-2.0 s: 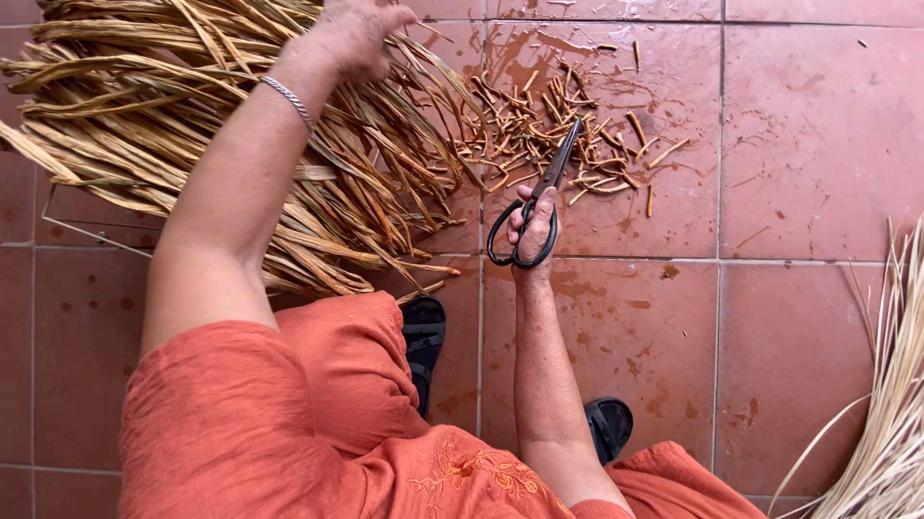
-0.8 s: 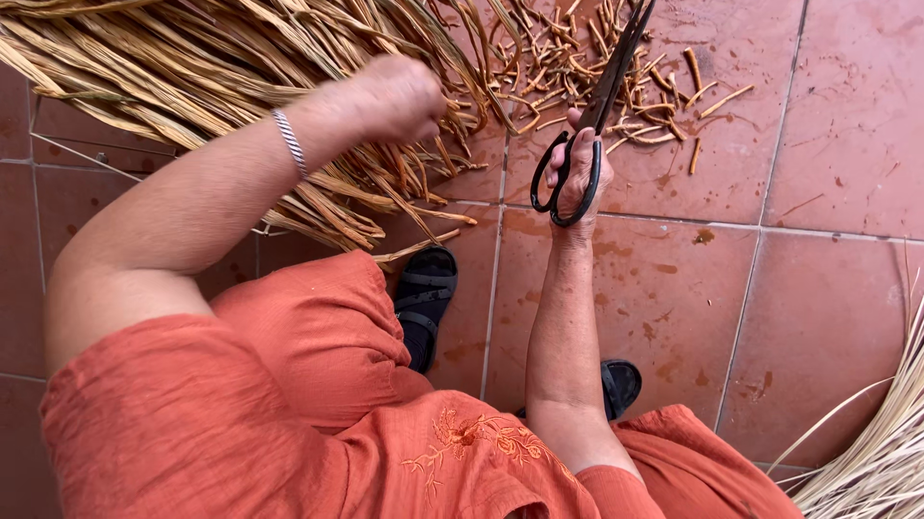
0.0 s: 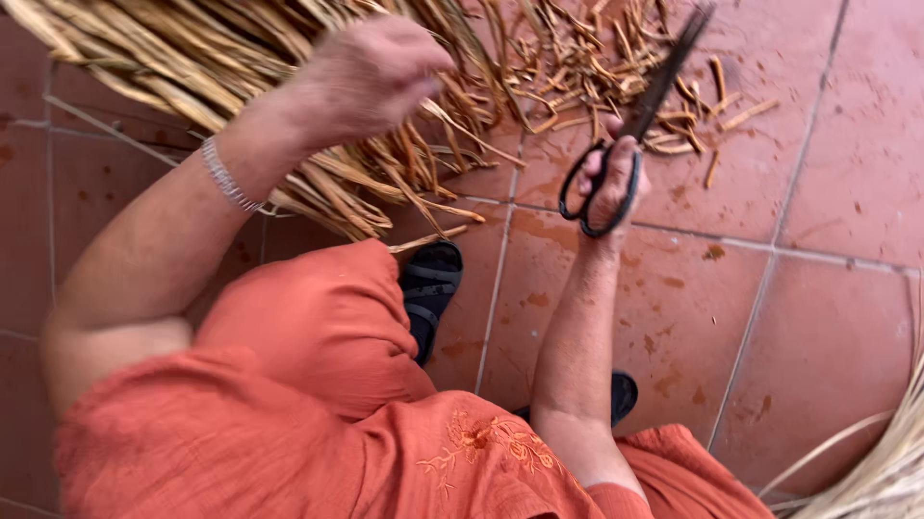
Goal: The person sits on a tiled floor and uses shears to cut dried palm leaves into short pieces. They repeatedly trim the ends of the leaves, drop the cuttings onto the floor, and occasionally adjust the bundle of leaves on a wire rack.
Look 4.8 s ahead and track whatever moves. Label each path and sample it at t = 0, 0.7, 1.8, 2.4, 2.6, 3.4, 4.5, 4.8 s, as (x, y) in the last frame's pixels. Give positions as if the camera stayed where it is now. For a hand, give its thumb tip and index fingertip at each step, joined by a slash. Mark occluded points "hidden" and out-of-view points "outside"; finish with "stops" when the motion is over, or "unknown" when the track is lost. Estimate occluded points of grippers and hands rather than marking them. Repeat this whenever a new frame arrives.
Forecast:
black metal shears: (631, 130) (617, 158) (644, 172) (629, 167) (634, 173) (603, 147) (670, 223) (674, 215)
bundle of dried tan palm leaves: (282, 79) (283, 74) outside outside outside outside outside outside
rectangular wire rack: (217, 115) (248, 135) outside outside outside (543, 13) (536, 12) outside
left hand: (422, 81)/(430, 72) (269, 191)/(244, 171) outside outside (506, 77)/(550, 50) (484, 74)/(474, 71) outside outside
right hand: (630, 144)/(608, 125) (617, 166)/(598, 157) (633, 184)/(617, 178) (624, 177)/(610, 171) (628, 177)/(614, 172) (603, 165)/(583, 153) (652, 231)/(671, 229) (662, 195)/(678, 194)

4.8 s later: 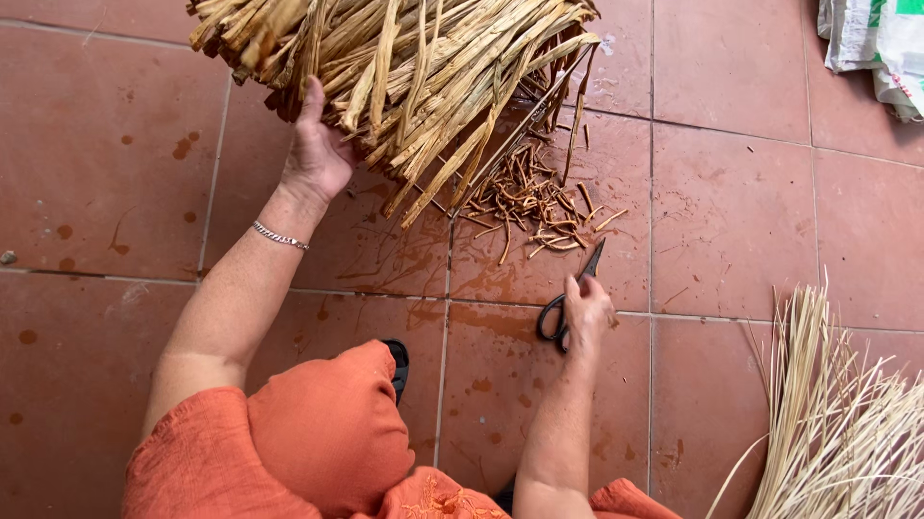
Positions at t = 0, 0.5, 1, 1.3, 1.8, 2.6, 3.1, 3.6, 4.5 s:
bundle of dried tan palm leaves: (404, 72) (417, 52) (537, 146) (548, 146) (542, 156) (513, 166) (557, 152) (585, 31) (538, 147)
rectangular wire rack: (448, 127) (455, 110) (533, 143) (514, 168) stops
left hand: (311, 81)/(327, 84) (312, 138)/(317, 136) (390, 83)/(393, 86) (453, 65)/(420, 55) (447, 117)/(458, 132) (496, 169)/(492, 183) (582, 101)/(569, 105) (564, 66)/(550, 77) (492, 135)/(499, 144)
right hand: (566, 274)/(579, 272) (496, 162)/(490, 158) (681, 201)/(673, 209) (695, 190)/(720, 168) (658, 150)/(687, 155) (554, 186)/(534, 181) (628, 106)/(604, 115) (650, 20)/(642, 13) (615, 149)/(606, 141)

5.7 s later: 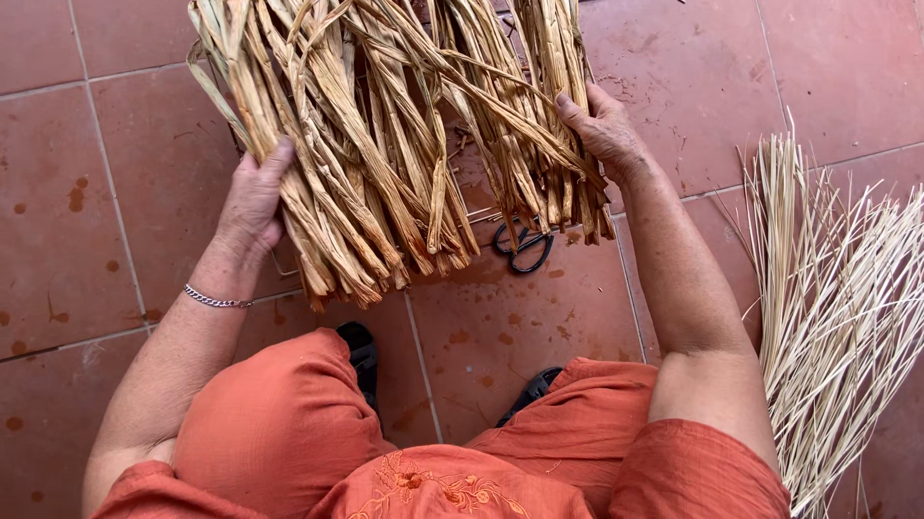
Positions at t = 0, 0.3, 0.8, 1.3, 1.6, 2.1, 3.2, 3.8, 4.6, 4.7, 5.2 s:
bundle of dried tan palm leaves: (404, 130) (391, 132) (408, 130) (438, 121) stops
left hand: (285, 139)/(286, 133) (312, 154)/(305, 136) (309, 156)/(295, 137) (268, 157)/(250, 176) (307, 124)/(285, 128) (482, 111)/(518, 93) (495, 164)/(499, 159) (469, 179)/(477, 181) (395, 79)/(358, 95) (383, 91)/(331, 108) (422, 100)/(414, 95)
right hand: (561, 96)/(562, 85) (557, 99)/(576, 66) (585, 83)/(576, 69) (584, 95)/(575, 84) (579, 92)/(576, 83) (597, 108)/(590, 102) (545, 160)/(547, 157) (492, 150)/(491, 142) (488, 137)/(495, 120) (491, 134)/(506, 107) (436, 169)/(453, 120)

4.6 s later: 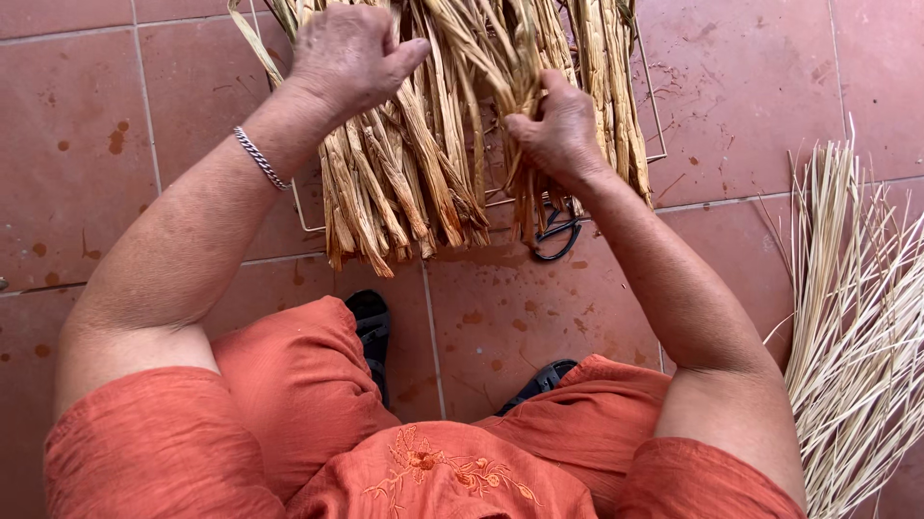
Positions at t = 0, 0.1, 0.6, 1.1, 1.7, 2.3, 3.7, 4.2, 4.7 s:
left hand: (418, 48)/(379, 65) (405, 61)/(350, 77) (446, 73)/(438, 67) (397, 85)/(360, 98) (385, 46)/(371, 63) outside (393, 80)/(424, 66) (384, 82)/(372, 78) (397, 82)/(378, 103)
right hand: (513, 117)/(523, 98) (517, 113)/(535, 84) (456, 148)/(477, 96) (458, 147)/(469, 104) (470, 132)/(490, 85) (449, 138)/(466, 140) (423, 184)/(423, 134) (417, 136)/(448, 142) (424, 140)/(444, 146)

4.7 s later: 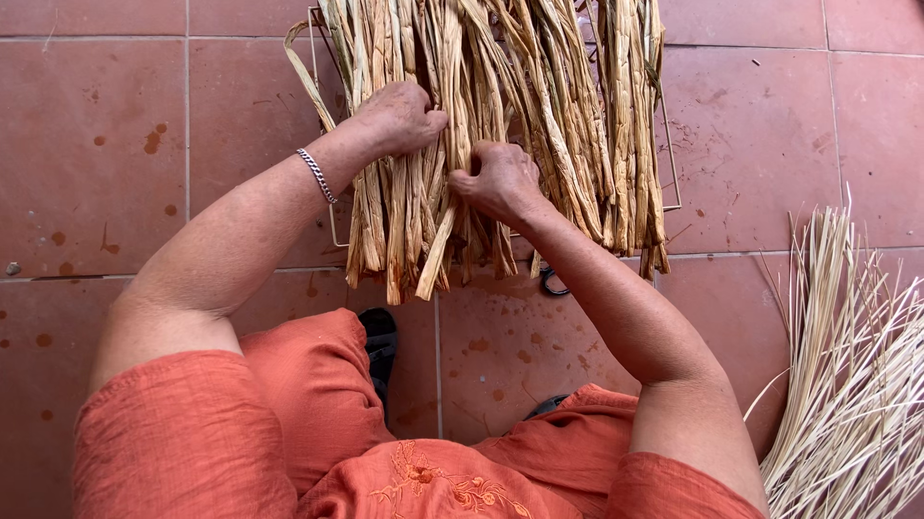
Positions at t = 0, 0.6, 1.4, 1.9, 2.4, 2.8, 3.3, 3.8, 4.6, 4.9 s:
black metal shears: (554, 281) (554, 281) (554, 281) (554, 281) (554, 281) (559, 277) (669, 262) (595, 249) (531, 261) (534, 262)
short dark brown leaf tip: hidden hidden hidden (527, 203) (552, 180) (550, 178) (534, 185) (494, 152) (498, 175) (384, 167)
left hand: (437, 116)/(417, 133) (466, 122)/(452, 123) (480, 92)/(468, 103) (493, 205)/(495, 200) (494, 185)/(505, 181) (475, 187)/(492, 184) (479, 192)/(487, 189) (464, 173)/(471, 171) (499, 182)/(490, 161) (497, 153)/(486, 157)
right hand: (457, 172)/(474, 179) (550, 143)/(553, 144) (477, 220)/(488, 209) (535, 192)/(532, 186) (666, 236)/(654, 244) (542, 248)/(569, 254) (667, 271)/(669, 278) (600, 275)/(594, 252) (516, 288)/(534, 251) (518, 289)/(535, 256)

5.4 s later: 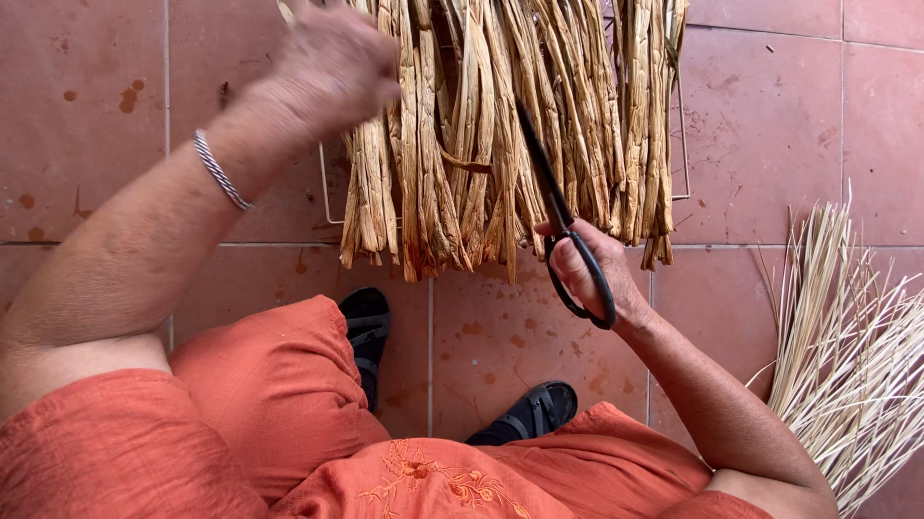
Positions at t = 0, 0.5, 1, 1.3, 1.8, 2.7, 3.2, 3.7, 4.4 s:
black metal shears: (560, 216) (554, 218) (561, 213) (560, 211) (555, 227) (528, 233) (587, 202) (566, 221) (541, 240)
left hand: (383, 97)/(375, 78) (484, 228)/(478, 231) (422, 234)/(433, 238) (427, 227)/(439, 228) (462, 149)/(458, 141) (473, 151)/(472, 149) (485, 162)/(467, 144) (466, 154)/(447, 126) (458, 162)/(437, 144)
right hand: (558, 241)/(542, 231) (563, 230)/(541, 235) (576, 229)/(551, 224) (581, 233)/(554, 221) (562, 261)/(547, 217) (529, 262)/(525, 227) (588, 230)/(565, 211) (556, 243)/(548, 222) (542, 250)/(530, 267)

